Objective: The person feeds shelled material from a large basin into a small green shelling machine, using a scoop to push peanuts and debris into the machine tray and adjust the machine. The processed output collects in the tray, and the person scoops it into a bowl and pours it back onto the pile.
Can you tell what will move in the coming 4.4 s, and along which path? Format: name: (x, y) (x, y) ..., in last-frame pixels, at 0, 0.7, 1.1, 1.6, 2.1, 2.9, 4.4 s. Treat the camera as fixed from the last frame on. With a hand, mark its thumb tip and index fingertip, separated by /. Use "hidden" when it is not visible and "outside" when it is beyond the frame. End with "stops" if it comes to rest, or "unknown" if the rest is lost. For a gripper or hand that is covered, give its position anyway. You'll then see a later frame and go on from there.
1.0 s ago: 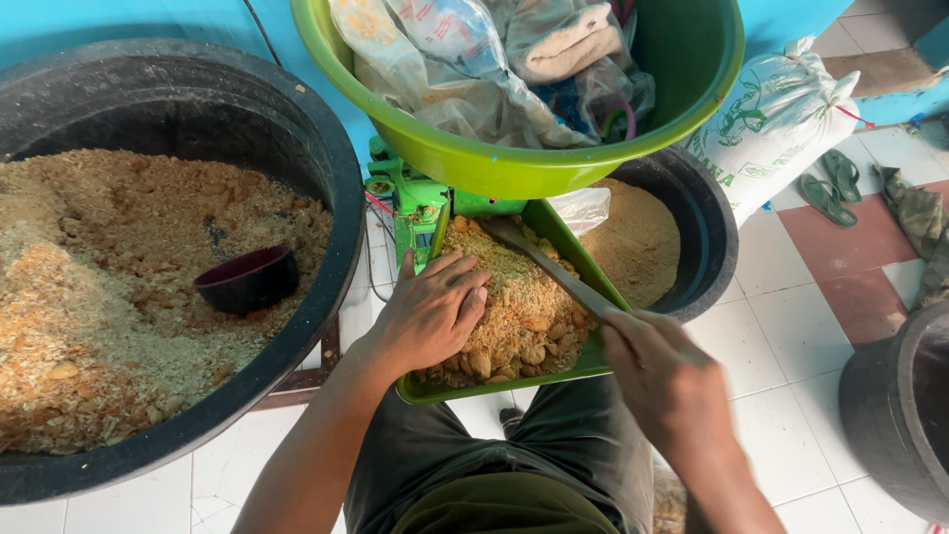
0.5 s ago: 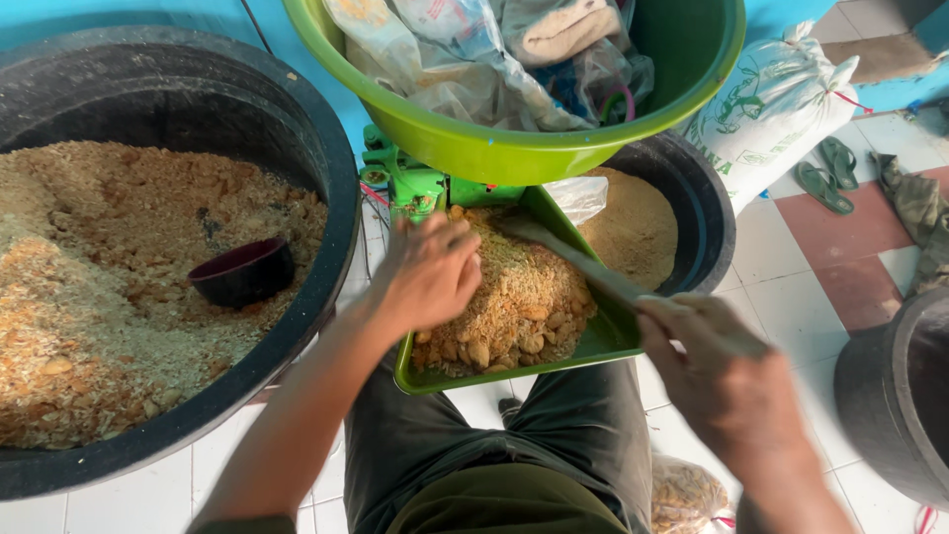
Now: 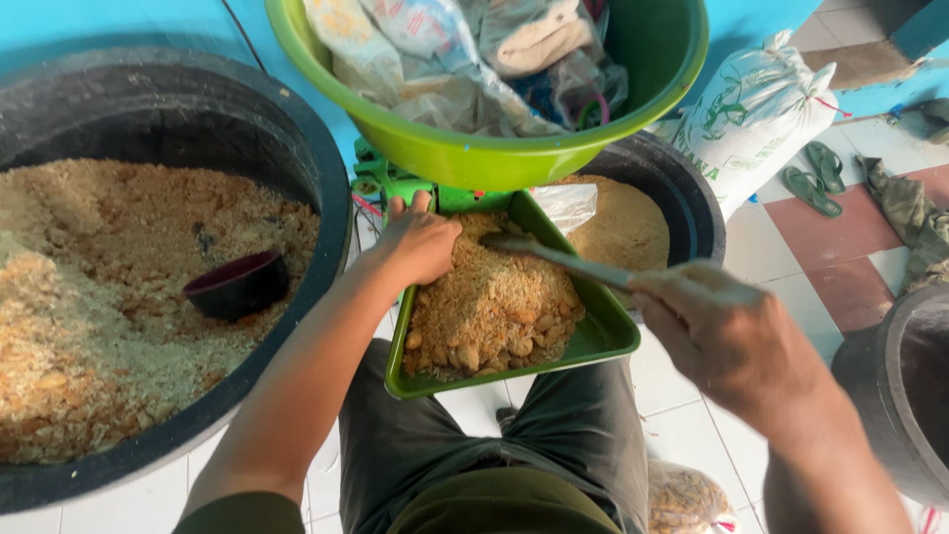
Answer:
wooden spatula: (575, 264) (562, 272) (554, 274) (554, 268) (542, 265) (551, 264) (591, 276)
left hand: (429, 250)/(440, 251) (444, 262)/(455, 243) (449, 271)/(450, 257) (450, 271)/(451, 258) (449, 272)/(450, 258) (452, 271)/(451, 255) (476, 286)/(477, 266)
right hand: (641, 308)/(636, 286) (619, 326)/(617, 305) (611, 333)/(609, 310) (598, 324)/(595, 298) (589, 321)/(589, 299) (619, 330)/(615, 307) (684, 356)/(673, 316)

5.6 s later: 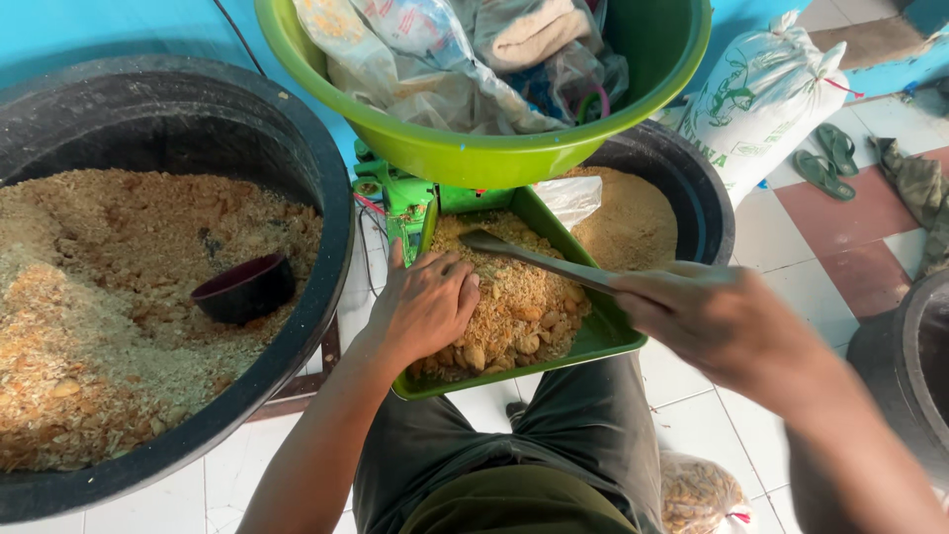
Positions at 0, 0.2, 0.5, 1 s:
wooden spatula: (555, 264) (535, 263) (524, 260) (620, 272)
right hand: (625, 309)/(618, 283) (592, 316)/(589, 290) (558, 313)/(560, 289) (694, 312)/(709, 296)

